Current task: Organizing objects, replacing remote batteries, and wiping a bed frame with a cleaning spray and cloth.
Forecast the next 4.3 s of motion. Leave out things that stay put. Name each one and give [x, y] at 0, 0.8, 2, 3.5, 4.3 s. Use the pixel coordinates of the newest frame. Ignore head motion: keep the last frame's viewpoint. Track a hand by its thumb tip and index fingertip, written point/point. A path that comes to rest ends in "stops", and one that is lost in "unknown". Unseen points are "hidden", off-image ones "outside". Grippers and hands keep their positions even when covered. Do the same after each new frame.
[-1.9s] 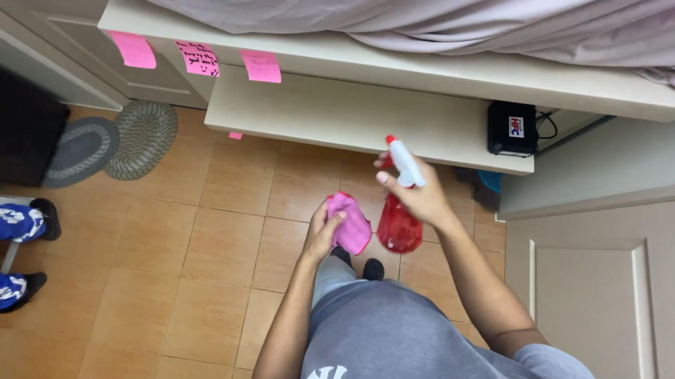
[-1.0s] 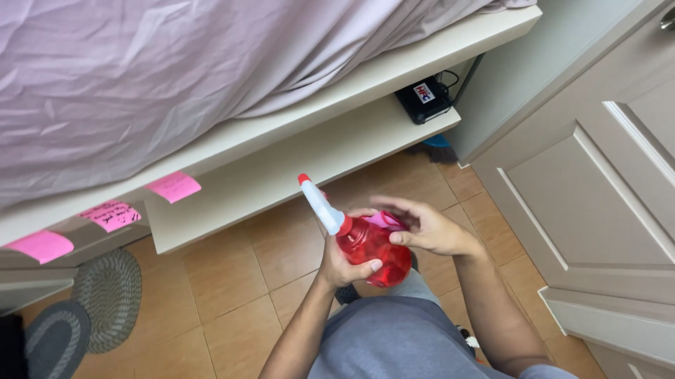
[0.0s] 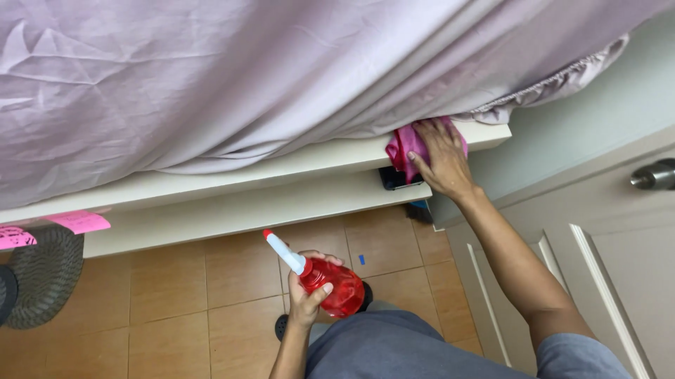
red spray bottle with white trigger head: [322, 278] [247, 287] [390, 294] [437, 199] [405, 209]
pink cleaning cloth: [420, 147] [371, 147] [480, 147] [506, 125] [473, 136]
left hand: [330, 285]/[322, 256] [253, 296]/[256, 267] [400, 302]/[391, 275] [448, 203]/[442, 182] [417, 212]/[410, 196]
right hand: [408, 152]/[417, 127] [353, 133]/[364, 125] [460, 145]/[475, 129] [509, 98]/[501, 97] [461, 158]/[466, 126]

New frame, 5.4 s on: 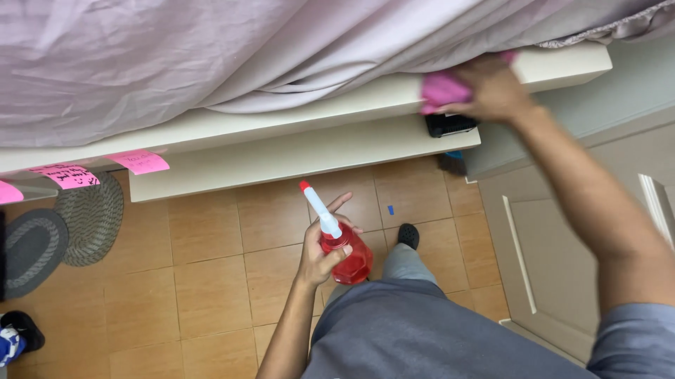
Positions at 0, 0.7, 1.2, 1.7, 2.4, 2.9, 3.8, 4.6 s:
red spray bottle with white trigger head: [340, 242] [409, 222] [481, 205] [488, 200] [375, 250] [318, 248] [460, 217] [388, 227]
pink cleaning cloth: [459, 86] [492, 82] [489, 69] [559, 67] [322, 117] [399, 99] [607, 65] [441, 90]
left hand: [348, 249]/[350, 227] [417, 230]/[418, 206] [494, 209]/[483, 187] [505, 202]/[491, 183] [389, 255]/[385, 231] [331, 255]/[333, 233] [473, 220]/[466, 201] [403, 232]/[399, 212]
right hand: [430, 118]/[440, 72] [466, 115]/[477, 67] [467, 104]/[472, 51] [543, 96]/[545, 46] [318, 141]/[305, 97] [387, 128]/[389, 88] [614, 39]/[608, 34] [421, 117]/[415, 78]

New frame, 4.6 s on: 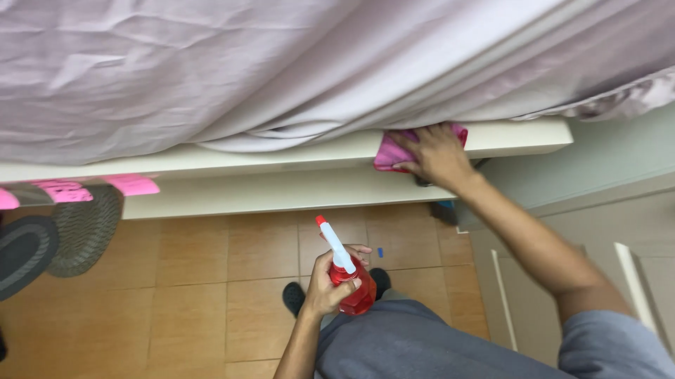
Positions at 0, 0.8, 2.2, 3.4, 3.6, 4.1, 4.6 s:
red spray bottle with white trigger head: [347, 275] [267, 277] [248, 295] [176, 284] [167, 288] [123, 304] [175, 298]
pink cleaning cloth: [412, 147] [305, 158] [320, 155] [142, 173] [189, 170] [192, 156] [298, 149]
left hand: [360, 282]/[360, 261] [274, 286]/[286, 264] [256, 303]/[264, 279] [178, 291]/[193, 269] [168, 294]/[185, 271] [121, 315]/[146, 294] [178, 309]/[197, 288]
right hand: [393, 170]/[390, 134] [292, 175]/[302, 138] [304, 176]/[307, 134] [141, 186]/[147, 150] [190, 186]/[192, 152] [185, 180]/[194, 149] [283, 166]/[287, 130]

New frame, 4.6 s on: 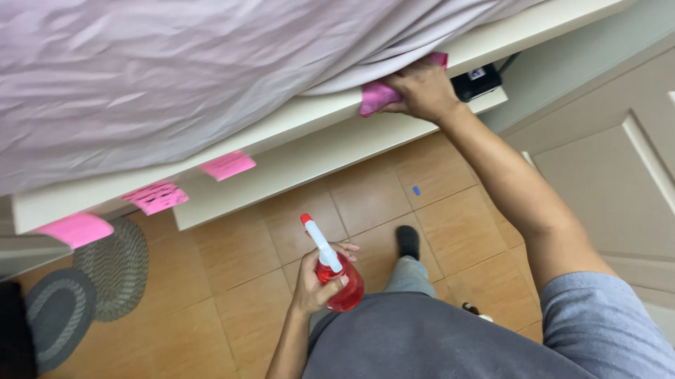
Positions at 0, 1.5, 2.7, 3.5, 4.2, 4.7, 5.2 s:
red spray bottle with white trigger head: [334, 272] [374, 262] [327, 292] [201, 326] [187, 338] [145, 318] [135, 296]
pink cleaning cloth: [391, 91] [305, 138] [295, 138] [191, 187] [99, 211] [117, 205] [141, 186]
left hand: [347, 279]/[347, 257] [390, 264]/[384, 245] [328, 275]/[294, 252] [211, 314]/[187, 278] [194, 325]/[174, 288] [148, 299]/[121, 273] [126, 272]/[112, 253]
right hand: [377, 114]/[374, 73] [293, 148]/[301, 115] [261, 136]/[276, 121] [155, 186]/[169, 172] [71, 220]/[79, 191] [115, 209]/[125, 204] [121, 198]/[137, 187]

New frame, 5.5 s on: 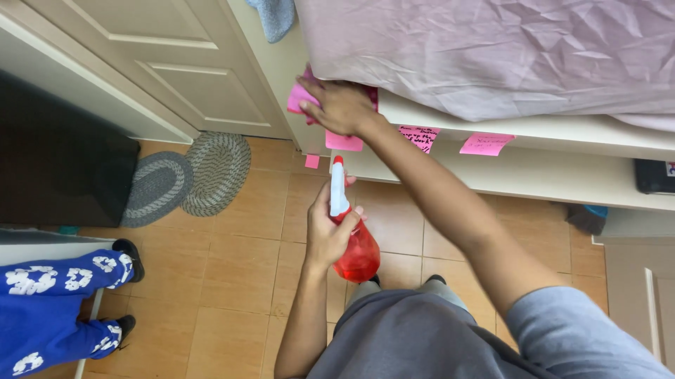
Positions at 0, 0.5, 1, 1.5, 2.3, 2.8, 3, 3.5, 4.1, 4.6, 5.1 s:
red spray bottle with white trigger head: [350, 228] [361, 242] [406, 245] [506, 278] [417, 295] [368, 308] [366, 308] [380, 301] [394, 289] [410, 279] [493, 288]
pink cleaning cloth: [320, 99] [334, 107] [504, 125] outside [492, 120] [354, 115] [377, 119] [413, 114] [454, 123] [523, 131] outside
left hand: [357, 209]/[347, 174] [370, 225]/[363, 187] [417, 228]/[413, 189] [516, 263]/[512, 222] [429, 277]/[426, 242] [378, 292]/[377, 255] [373, 293]/[374, 256] [393, 287]/[397, 249] [407, 273]/[413, 238] [426, 266]/[434, 233] [505, 270]/[504, 237]
right hand: [310, 100]/[320, 85] [328, 113]/[324, 97] [492, 111]/[495, 92] outside [474, 124]/[474, 98] [346, 135]/[334, 100] [377, 148]/[355, 102] [415, 131]/[396, 87] [435, 138]/[432, 91] [516, 147]/[506, 103] outside

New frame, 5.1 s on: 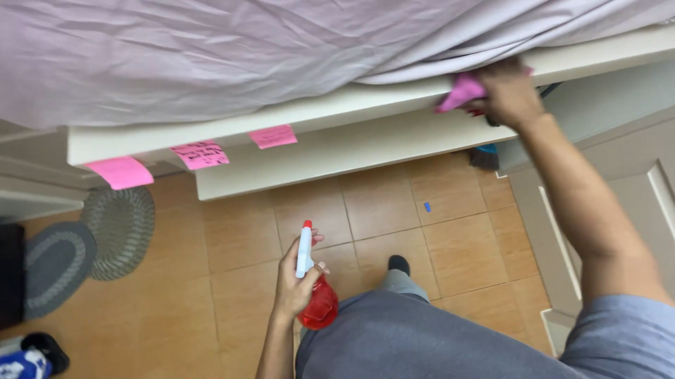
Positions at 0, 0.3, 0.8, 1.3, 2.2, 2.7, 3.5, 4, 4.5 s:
red spray bottle with white trigger head: [313, 284] [399, 267] [468, 190] [457, 191] [340, 212] [278, 221] [358, 234] [461, 253] [446, 221]
pink cleaning cloth: [472, 91] [610, 66] [523, 307] [524, 331] [431, 279] [385, 268] [420, 264] [492, 249] [479, 118]
left hand: [320, 264]/[316, 231] [404, 244]/[396, 218] [481, 167]/[470, 157] [465, 165]/[453, 160] [337, 190]/[327, 184] [272, 200]/[263, 194] [363, 215]/[353, 196] [469, 241]/[462, 224] [447, 209]/[444, 194]
right hand: [462, 112]/[470, 76] [597, 75]/[614, 40] [523, 295]/[533, 300] [520, 318]/[524, 323] [427, 274]/[429, 270] [381, 262]/[385, 258] [417, 257]/[420, 258] [489, 240]/[485, 246] [484, 123]/[477, 101]

